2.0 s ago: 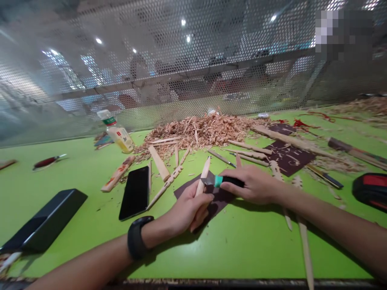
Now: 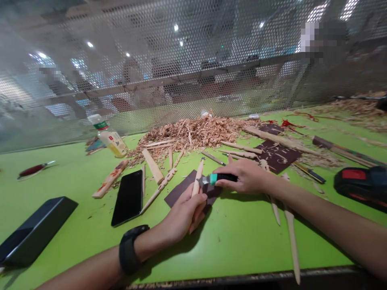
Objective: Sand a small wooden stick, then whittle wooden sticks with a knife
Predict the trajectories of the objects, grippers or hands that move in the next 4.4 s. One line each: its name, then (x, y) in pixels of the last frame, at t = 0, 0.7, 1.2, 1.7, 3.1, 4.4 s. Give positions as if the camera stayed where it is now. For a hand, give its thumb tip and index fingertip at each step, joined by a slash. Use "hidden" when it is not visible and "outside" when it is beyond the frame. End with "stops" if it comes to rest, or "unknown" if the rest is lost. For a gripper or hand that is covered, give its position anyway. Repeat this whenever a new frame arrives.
pointed wooden stick: (197, 181) (203, 188) (196, 182) stops
black and teal utility knife: (218, 178) (227, 157) (218, 176) (219, 181) (216, 183) (218, 185)
left hand: (210, 194)/(202, 201) (215, 202)/(204, 209) (211, 192)/(205, 197) (213, 203)/(209, 200) (211, 197)/(206, 196) (212, 191)/(207, 194)
right hand: (216, 184)/(211, 178) (223, 163)/(221, 162) (214, 182)/(213, 180) (217, 188)/(215, 186) (215, 190)/(214, 188) (215, 191)/(214, 191)

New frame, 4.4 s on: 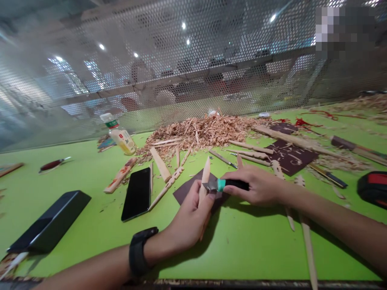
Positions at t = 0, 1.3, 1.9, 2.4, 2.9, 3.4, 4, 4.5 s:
pointed wooden stick: (204, 182) (204, 181) (217, 192) (204, 182) (204, 181) (206, 187) (212, 190) (205, 183)
black and teal utility knife: (226, 184) (226, 180) (238, 158) (223, 185) (224, 178) (225, 176) (237, 162) (227, 183)
left hand: (220, 191)/(214, 193) (220, 188)/(216, 193) (228, 205)/(222, 209) (221, 190)/(215, 194) (219, 196)/(215, 199) (221, 195)/(213, 202) (225, 207)/(220, 206) (218, 201)/(216, 195)
right hand: (223, 190)/(221, 191) (221, 185)/(223, 186) (234, 165)/(234, 166) (220, 192)/(221, 192) (224, 177)/(222, 176) (221, 182)/(222, 183) (232, 165)/(233, 165) (223, 189)/(221, 188)

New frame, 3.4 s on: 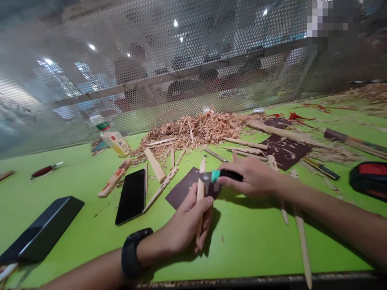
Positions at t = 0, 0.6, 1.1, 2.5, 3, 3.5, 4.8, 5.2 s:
pointed wooden stick: (201, 187) (207, 190) (200, 183) (195, 178) (198, 181) (202, 183) (199, 183) (213, 191)
black and teal utility knife: (220, 175) (232, 159) (221, 182) (225, 164) (219, 181) (225, 167) (221, 186) (233, 151)
left hand: (215, 194)/(208, 201) (219, 206)/(215, 205) (213, 200)/(211, 194) (210, 182)/(208, 188) (214, 192)/(209, 194) (215, 194)/(208, 198) (214, 190)/(211, 196) (222, 203)/(217, 207)
right hand: (216, 181)/(217, 182) (226, 163)/(228, 163) (218, 188)/(216, 186) (220, 170)/(221, 170) (214, 187)/(216, 185) (220, 172)/(222, 172) (218, 193)/(217, 191) (227, 159)/(232, 163)

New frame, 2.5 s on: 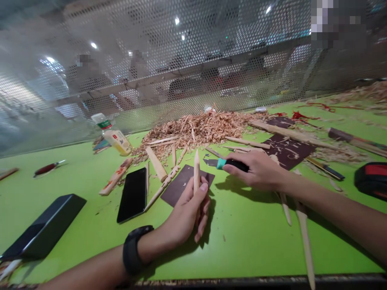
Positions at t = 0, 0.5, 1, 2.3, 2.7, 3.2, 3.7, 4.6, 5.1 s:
pointed wooden stick: (197, 177) (200, 181) (203, 182) (200, 182) (214, 191) (199, 177) (198, 178) (203, 182) (202, 182)
black and teal utility knife: (226, 164) (221, 180) (227, 166) (222, 185) (235, 151) (227, 160) (219, 183) (235, 145) (221, 181)
left hand: (211, 181)/(209, 188) (216, 192)/(210, 193) (217, 193)/(209, 197) (215, 190)/(213, 195) (224, 203)/(219, 206) (210, 183)/(208, 199) (212, 189)/(211, 196) (217, 194)/(213, 205) unknown
right hand: (222, 169)/(222, 169) (216, 187)/(217, 184) (222, 171)/(223, 171) (219, 192)/(218, 190) (229, 158)/(233, 163) (222, 165)/(224, 165) (215, 188)/(217, 188) (230, 148)/(232, 146) (218, 189)/(219, 189)

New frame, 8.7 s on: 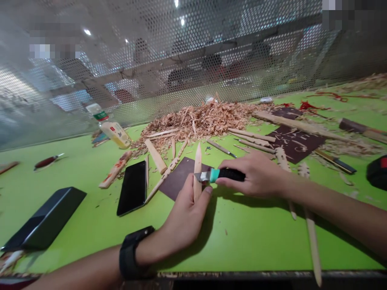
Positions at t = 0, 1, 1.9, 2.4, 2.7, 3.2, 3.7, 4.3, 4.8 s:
black and teal utility knife: (220, 174) (222, 173) (224, 171) (227, 167) (239, 148) (228, 166) (231, 155) (225, 169) (238, 150)
left hand: (212, 184)/(212, 183) (213, 187)/(215, 180) (215, 193)/(218, 180) (215, 194)/(213, 187) (215, 196)/(213, 195) (212, 195)/(214, 186) (215, 194)/(216, 185) (214, 194)/(218, 178) (216, 196)/(215, 190)
right hand: (216, 182)/(221, 177) (219, 180)/(221, 178) (220, 176)/(223, 176) (223, 173)/(222, 169) (233, 153)/(232, 151) (224, 173)/(223, 169) (225, 160)/(226, 161) (222, 175)/(221, 172) (234, 154)/(232, 153)

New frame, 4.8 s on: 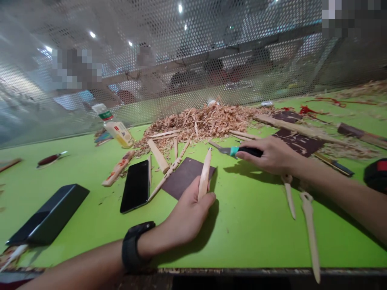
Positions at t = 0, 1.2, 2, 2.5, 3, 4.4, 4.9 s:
black and teal utility knife: (239, 151) (228, 174) (246, 142) (227, 171) (238, 150) (230, 164) (231, 168)
left hand: (218, 195)/(217, 189) (220, 197)/(220, 189) (216, 204)/(212, 201) (216, 193)/(213, 185) (215, 196)/(213, 194) (218, 183)/(213, 194) (218, 187)/(216, 198)
right hand: (235, 155)/(234, 154) (226, 180)/(226, 179) (240, 144)/(242, 143) (223, 179)/(224, 177) (233, 153)/(235, 152) (226, 169)/(228, 170) (228, 172)/(226, 171)

